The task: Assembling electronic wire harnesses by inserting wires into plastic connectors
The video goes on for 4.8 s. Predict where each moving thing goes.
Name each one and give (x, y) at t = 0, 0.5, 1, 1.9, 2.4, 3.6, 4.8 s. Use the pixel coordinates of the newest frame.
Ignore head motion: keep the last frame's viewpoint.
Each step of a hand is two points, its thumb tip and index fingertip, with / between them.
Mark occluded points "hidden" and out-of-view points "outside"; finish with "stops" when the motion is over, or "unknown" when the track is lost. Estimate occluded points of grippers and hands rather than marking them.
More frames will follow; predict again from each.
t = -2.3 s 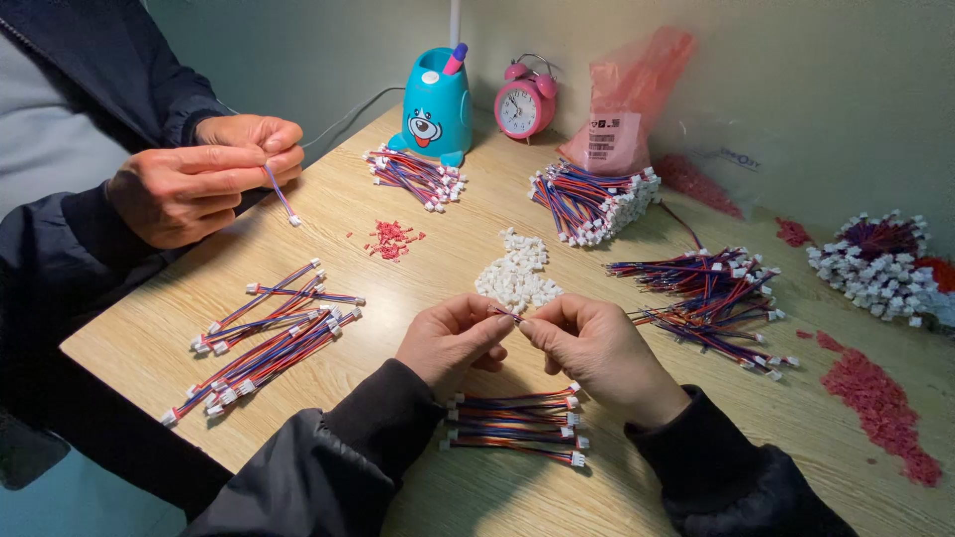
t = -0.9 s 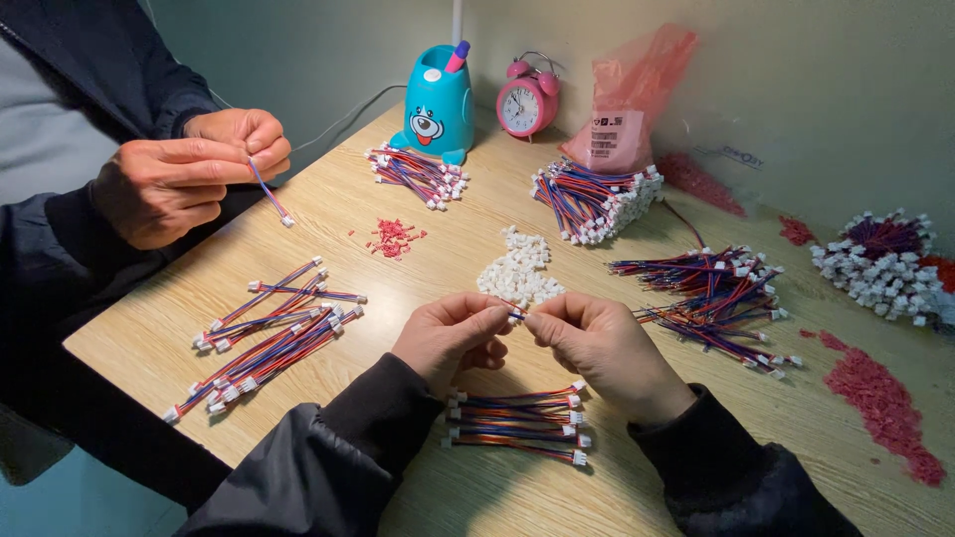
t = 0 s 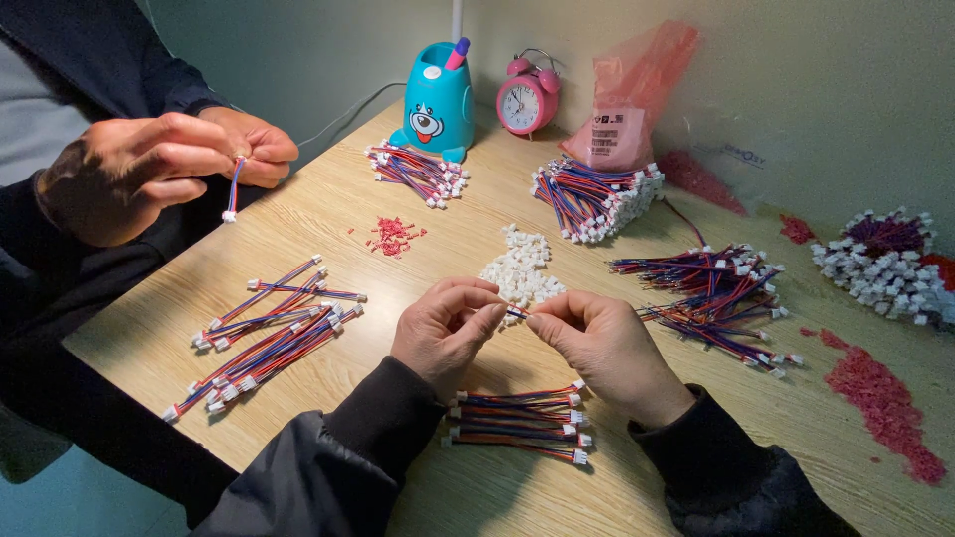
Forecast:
red, blue and black wire harness: (521, 313) (521, 323) (540, 337) (546, 341) (545, 340) (523, 326) (520, 328)
left hand: (502, 306)/(498, 300) (505, 312)/(507, 309) (489, 306)/(492, 303) (511, 332)/(495, 322) (474, 321)/(477, 311) (486, 310)/(493, 309) (490, 318)/(494, 309)
right hand: (530, 318)/(529, 316) (522, 324)/(517, 325) (537, 335)/(536, 337) (546, 339)/(542, 342) (545, 342)/(544, 342) (522, 326)/(523, 330) (519, 326)/(523, 334)

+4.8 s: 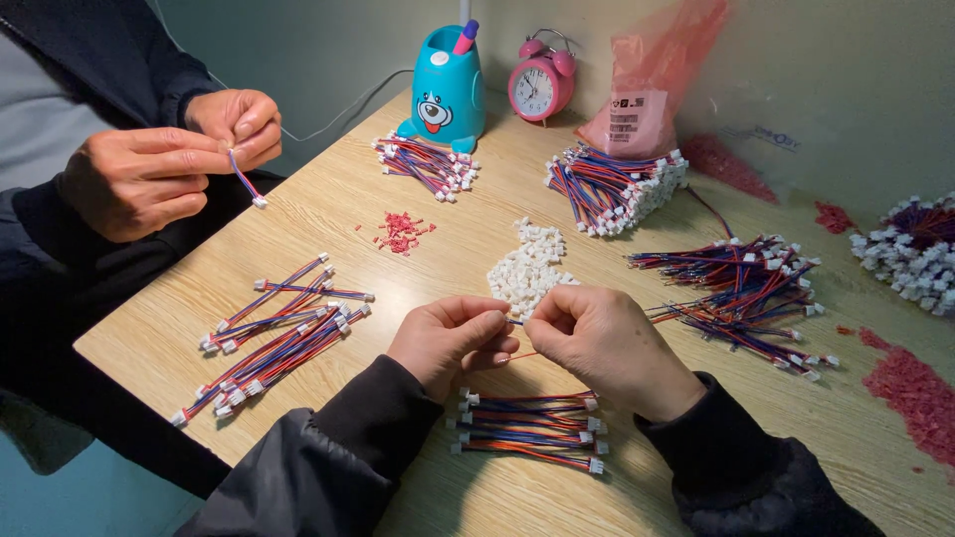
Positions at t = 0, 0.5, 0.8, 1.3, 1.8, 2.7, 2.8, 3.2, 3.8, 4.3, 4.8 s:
red, blue and black wire harness: (531, 331) (524, 329) (540, 320) (547, 316) (543, 317) (529, 378) stops
small white plastic connector: (509, 319) (506, 317) (499, 314) (500, 316) (501, 316) (474, 367) hidden hidden hidden hidden hidden
red, blue and black wire harness: hidden hidden hidden hidden hidden hidden hidden (735, 340) (766, 347) (649, 366) (600, 325)
left hand: (501, 319)/(505, 309) (500, 316)/(504, 308) (493, 309)/(500, 304) (493, 310)/(502, 307) (495, 310)/(504, 306) (465, 363)/(477, 342) (467, 372)/(477, 349) (512, 403)/(528, 385) (636, 459)/(636, 383) (681, 400)/(663, 337) (536, 335)/(538, 332)
right hand: (530, 330)/(534, 338) (522, 326)/(520, 332) (518, 332)/(519, 330) (526, 318)/(534, 323) (522, 322)/(527, 326) (826, 370)/(814, 366) (800, 376)/(803, 375) (772, 367)/(781, 358) (838, 353)/(826, 358) (714, 369)/(696, 361) (672, 331)/(661, 318)

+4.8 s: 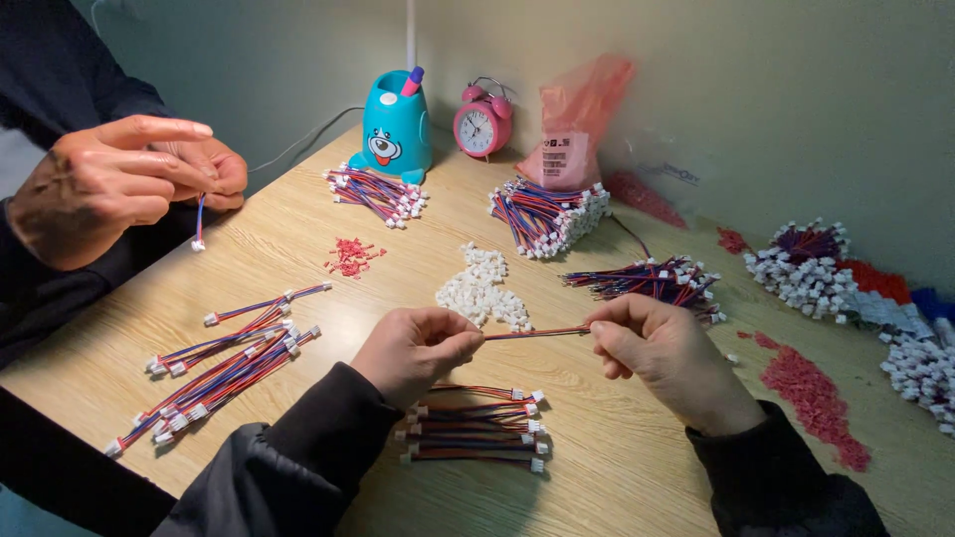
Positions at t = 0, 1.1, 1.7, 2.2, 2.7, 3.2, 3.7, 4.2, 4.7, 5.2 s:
red, blue and black wire harness: (534, 333) (498, 333) (498, 324) (498, 336) (497, 339) (496, 339) (492, 335) (525, 346) (520, 344) (507, 353)
left hand: (478, 345)/(480, 342) (475, 336)/(473, 329) (471, 328)/(471, 326) (467, 325)/(471, 328) (476, 333)/(476, 330) (472, 329)/(472, 326) (470, 326)/(468, 330) (439, 331)/(444, 319) (447, 335)/(444, 322) (459, 348)/(455, 339)
right hand: (594, 333)/(585, 324) (497, 333)/(494, 341) (493, 327)/(490, 320) (501, 337)/(496, 344) (498, 339)/(493, 347) (498, 338)/(493, 347) (493, 335)/(489, 341) (530, 348)/(531, 356) (525, 349)/(522, 356) (510, 356)/(509, 362)

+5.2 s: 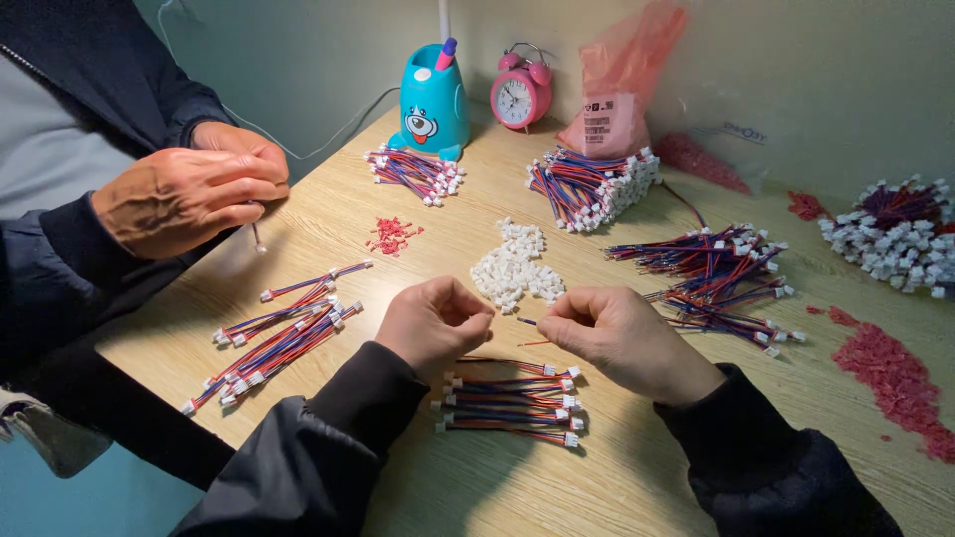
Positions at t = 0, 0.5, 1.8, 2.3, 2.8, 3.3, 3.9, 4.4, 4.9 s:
red, blue and black wire harness: (540, 328) (529, 329) (521, 324) (518, 322) (517, 324) (509, 323) (524, 313) (522, 313) (513, 310)
right hand: (543, 331)/(543, 338) (526, 330)/(530, 339) (515, 321)/(521, 331) (517, 319)/(522, 331) (511, 321)/(520, 335) (500, 317)/(508, 331) (500, 314)/(510, 320) (504, 313)/(509, 318) (494, 311)/(500, 314)

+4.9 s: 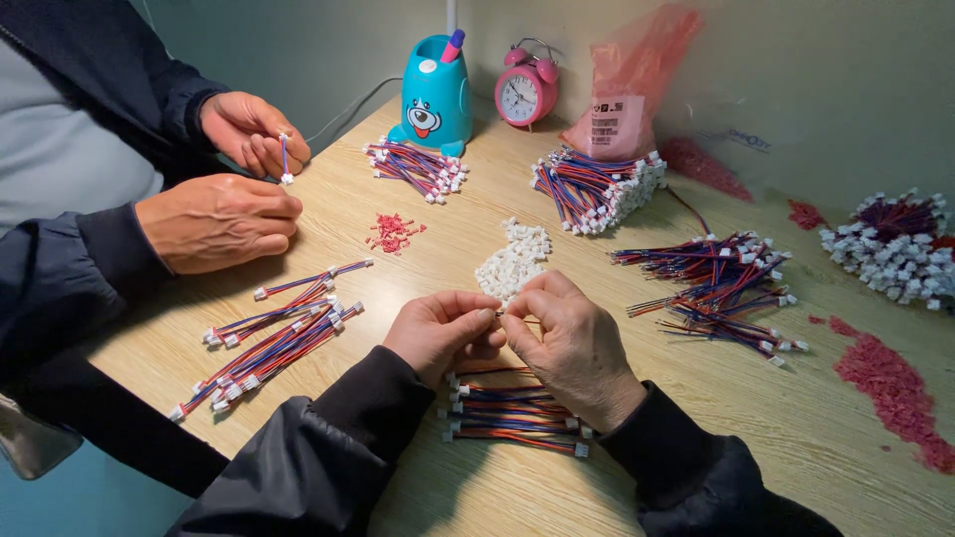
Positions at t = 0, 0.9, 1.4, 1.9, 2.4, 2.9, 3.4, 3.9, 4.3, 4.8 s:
bunch of wire harnesses with connectors at both ends: (515, 413) (518, 406) (428, 409) (358, 330) (324, 354) stops
small bunch of wires with connectors at one end: (737, 336) (737, 336) (737, 336) (737, 336) (708, 337) (688, 368) (591, 418) (569, 419) (551, 400) (534, 394)
left hand: (493, 315)/(496, 302) (503, 477)/(468, 446) (468, 383)/(394, 365) (371, 336)/(362, 324) (500, 400)/(512, 368) (558, 458)/(579, 429) (566, 459)/(580, 385) (509, 412)/(507, 406) (490, 396)/(487, 392) (516, 391)/(508, 347)
right hand: (506, 320)/(511, 323) (540, 450)/(534, 407) (449, 424)/(465, 345) (779, 381)/(771, 368) (756, 352)/(750, 344) (699, 382)/(718, 342) (597, 439)/(586, 409) (647, 366)/(634, 343) (628, 386)/(613, 373) (560, 384)/(558, 376)

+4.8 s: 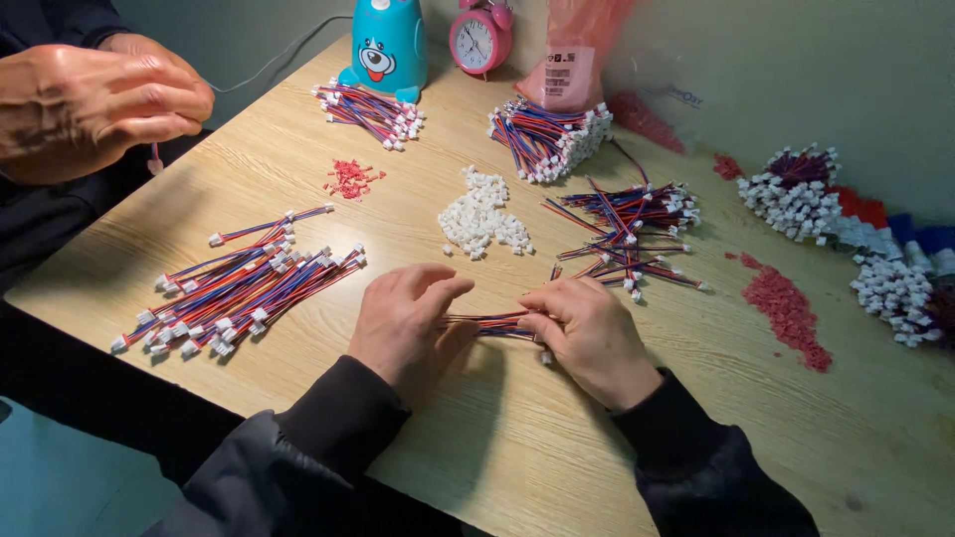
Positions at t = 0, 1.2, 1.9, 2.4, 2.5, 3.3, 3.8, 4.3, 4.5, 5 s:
red, blue and black wire harness: hidden (488, 302) (483, 289) (481, 283) (481, 284) (492, 284) (480, 297) stops
left hand: (480, 323)/(473, 284) (471, 305)/(469, 317) (470, 298)/(468, 294) (460, 288)/(460, 291) (462, 287)/(460, 293) (446, 258)/(442, 250) (449, 254)/(451, 279) (449, 281)/(461, 284) (456, 277)/(468, 287) (457, 278)/(468, 289)
right hand: (520, 314)/(517, 307) (490, 302)/(494, 281) (489, 291)/(486, 295) (482, 281)/(480, 272) (482, 284)/(475, 280) (497, 286)/(490, 294) (484, 299)/(479, 301) (487, 307)/(485, 305) stops

